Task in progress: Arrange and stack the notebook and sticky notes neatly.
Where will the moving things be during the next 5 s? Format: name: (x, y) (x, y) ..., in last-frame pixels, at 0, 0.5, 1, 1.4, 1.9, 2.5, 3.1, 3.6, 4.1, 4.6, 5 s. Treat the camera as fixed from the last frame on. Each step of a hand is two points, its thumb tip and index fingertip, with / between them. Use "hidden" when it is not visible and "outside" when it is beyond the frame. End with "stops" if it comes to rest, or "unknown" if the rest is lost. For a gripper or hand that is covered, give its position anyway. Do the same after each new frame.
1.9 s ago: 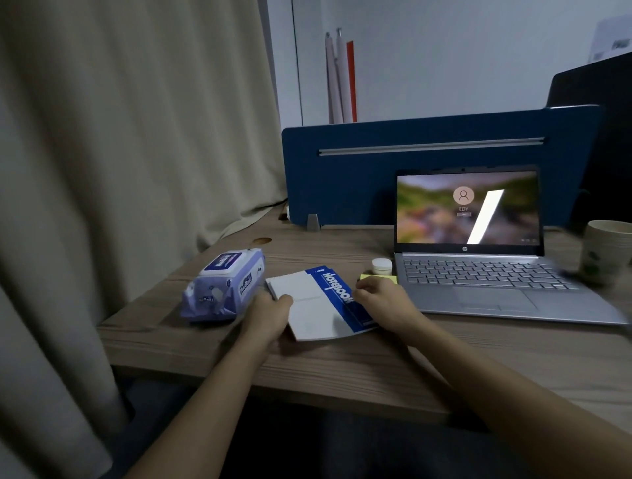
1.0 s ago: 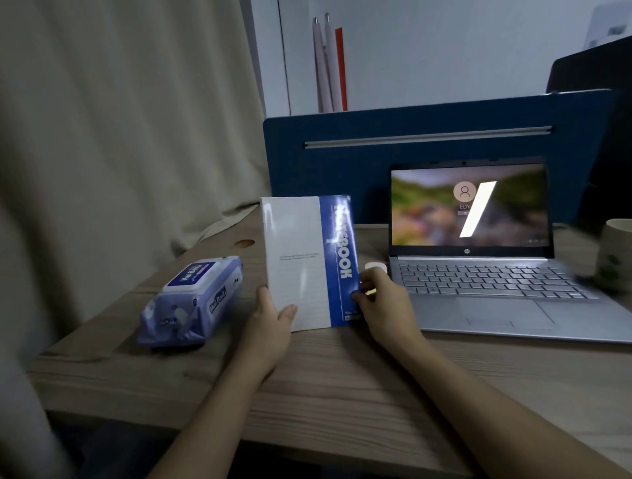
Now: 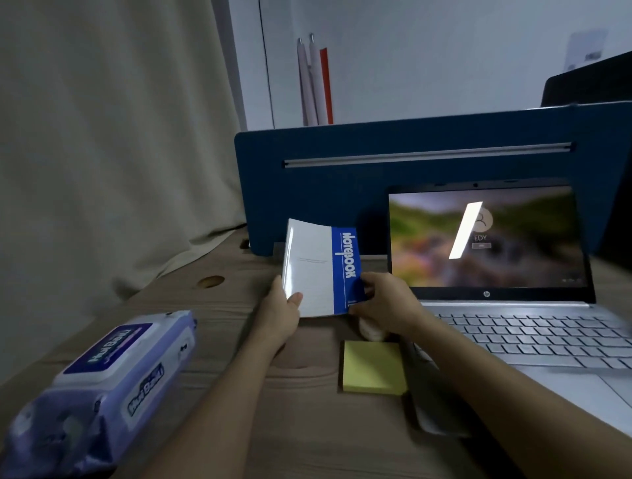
blue and white notebook: (322, 270) (331, 288) stops
yellow sticky note pad: (373, 366) (373, 366) (373, 366) (373, 366) (373, 369) (342, 348) (323, 290) (337, 278) (338, 286) stops
small white round container: (371, 331) (371, 331) (371, 331) (371, 331) (371, 331) (371, 331) (371, 331) (371, 331) (371, 331) (372, 321) (376, 315)
left hand: (297, 289)/(290, 275) (326, 301)/(302, 293) (321, 312)/(300, 293) (352, 348)/(341, 315) (376, 399)/(352, 321) (337, 364)/(324, 314) (322, 301)/(300, 274) (335, 285)/(317, 261) (334, 289)/(323, 269) (374, 334)/(363, 297) (384, 325)/(375, 300)
right hand: (350, 307)/(356, 287) (349, 296)/(355, 302) (362, 295)/(365, 304) (388, 320)/(385, 314) (414, 352)/(406, 339) (405, 325)/(396, 316) (401, 330)/(392, 317) (400, 329)/(392, 323) (399, 331)/(394, 327) (410, 328)/(401, 323) (408, 327)/(400, 318)

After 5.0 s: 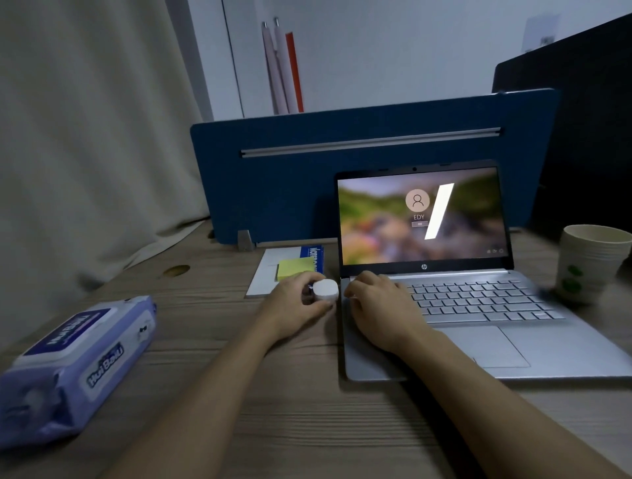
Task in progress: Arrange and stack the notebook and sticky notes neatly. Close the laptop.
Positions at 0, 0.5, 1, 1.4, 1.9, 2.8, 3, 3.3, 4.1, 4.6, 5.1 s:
small white round container: (325, 290) (294, 278) stops
purple wet wipes pack: (77, 362) (77, 362) (77, 362) (77, 362) (95, 347) (230, 269) (238, 258) (243, 250) (238, 257) stops
left hand: (332, 299)/(325, 277) (294, 283)/(288, 262) (288, 298)/(282, 268) (232, 353)/(234, 316) (104, 394)/(29, 355) (248, 283)/(208, 260) (257, 268)/(222, 249) (258, 260)/(227, 240) (348, 327)/(331, 283) (366, 284)/(357, 260) (358, 278)/(350, 253)
right hand: (350, 298)/(345, 292) (350, 300)/(345, 296) (348, 306)/(344, 300) (307, 351)/(310, 333) (277, 391)/(282, 363) (293, 323)/(301, 305) (296, 321)/(302, 305) (301, 324)/(307, 311) (396, 320)/(394, 298) (430, 270)/(428, 250) (401, 175)/(413, 170)

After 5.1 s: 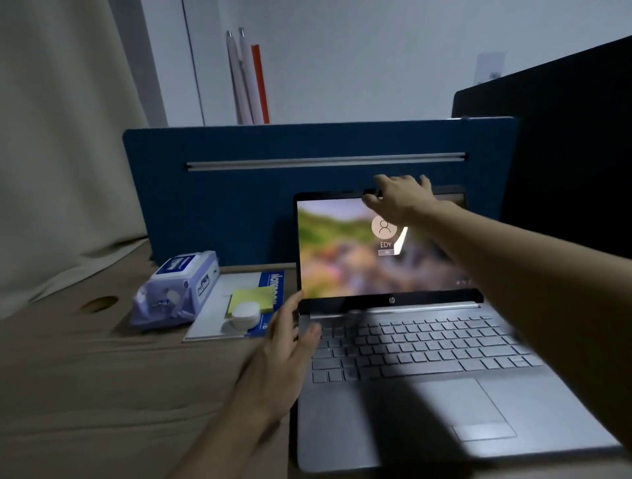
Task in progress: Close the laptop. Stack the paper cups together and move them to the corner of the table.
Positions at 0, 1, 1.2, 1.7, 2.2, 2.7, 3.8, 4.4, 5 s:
silver HP laptop: (395, 313) (429, 363) (433, 363) (423, 365) (381, 308) (369, 290) stops
left hand: (316, 325)/(308, 290) (265, 318)/(307, 306) (273, 318)/(321, 329) (262, 313)/(302, 321) (287, 309)/(305, 316) (295, 319)/(295, 335) (418, 454)/(414, 430) outside outside/(608, 370)
right hand: (367, 197)/(379, 192) (441, 387)/(443, 336) (460, 456)/(438, 387) (430, 444)/(409, 392) (376, 348)/(360, 317) (361, 322)/(351, 296) outside/(573, 409) outside outside

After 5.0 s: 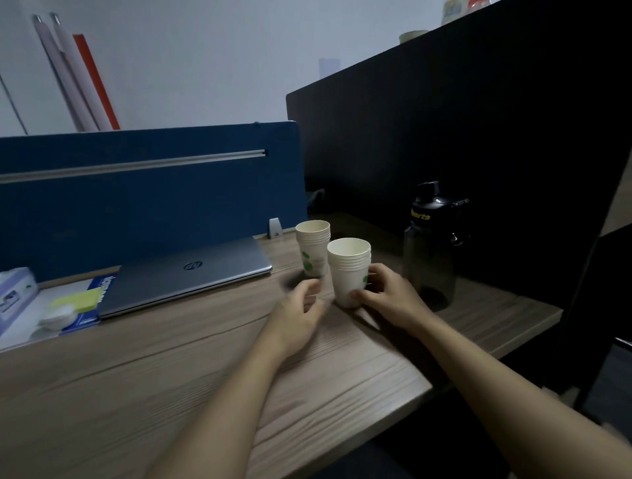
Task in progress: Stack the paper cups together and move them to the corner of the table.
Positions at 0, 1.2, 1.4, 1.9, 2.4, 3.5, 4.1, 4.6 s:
stack of paper cups: (313, 248) (312, 251) (312, 251) (276, 281) (191, 291) stops
stack of paper cups: (350, 272) (313, 201) (311, 226) (273, 249) (184, 263) stops
dark translucent sports bottle: (433, 247) (433, 247) (433, 247) (433, 247) (433, 247) (445, 246) (414, 238) (316, 244)
left hand: (327, 299)/(322, 283) (305, 228)/(301, 209) (301, 245)/(303, 224) (264, 304)/(271, 271) (166, 342)/(173, 300) (365, 319)/(361, 292) (362, 299)/(353, 269) (285, 312)/(282, 283)
right hand: (352, 295)/(356, 273) (312, 219)/(318, 207) (312, 230)/(319, 221) (282, 285)/(284, 275) (220, 308)/(230, 290) (428, 296)/(456, 288) (401, 278)/(424, 257) (316, 289)/(332, 267)

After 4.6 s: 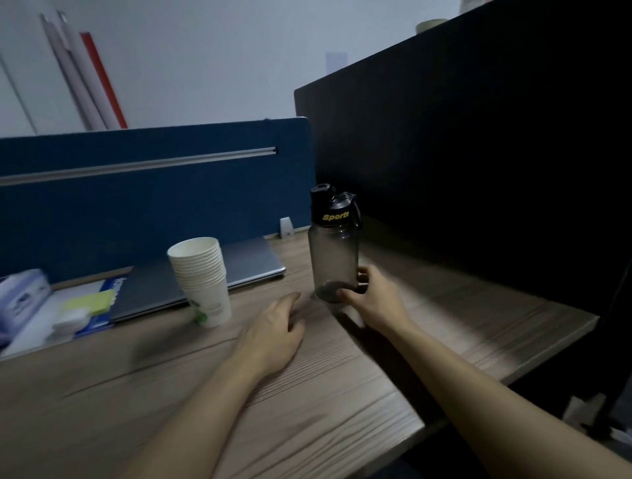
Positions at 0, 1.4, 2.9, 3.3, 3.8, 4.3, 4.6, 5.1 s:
stack of paper cups: (205, 295) (247, 280) (259, 271) (268, 273) (307, 278) (311, 267) (312, 258) (312, 238)
stack of paper cups: (199, 266) (242, 252) (255, 245) (263, 245) (304, 248) (309, 241) (310, 233) (311, 217)
dark translucent sports bottle: (335, 246) (314, 234) (284, 213) stops
left hand: (303, 316)/(299, 286) (245, 296)/(233, 276) (261, 292)/(252, 275) (262, 295)/(259, 281) (300, 326)/(295, 284) (300, 321)/(300, 281) (266, 301)/(262, 271) (265, 274)/(263, 262)
right hand: (335, 292)/(351, 269) (300, 272)/(329, 253) (295, 242)/(299, 232) (298, 266)/(298, 262) (317, 289)/(320, 280) (307, 281)/(324, 270) (310, 268)/(328, 265) (313, 245)/(328, 244)

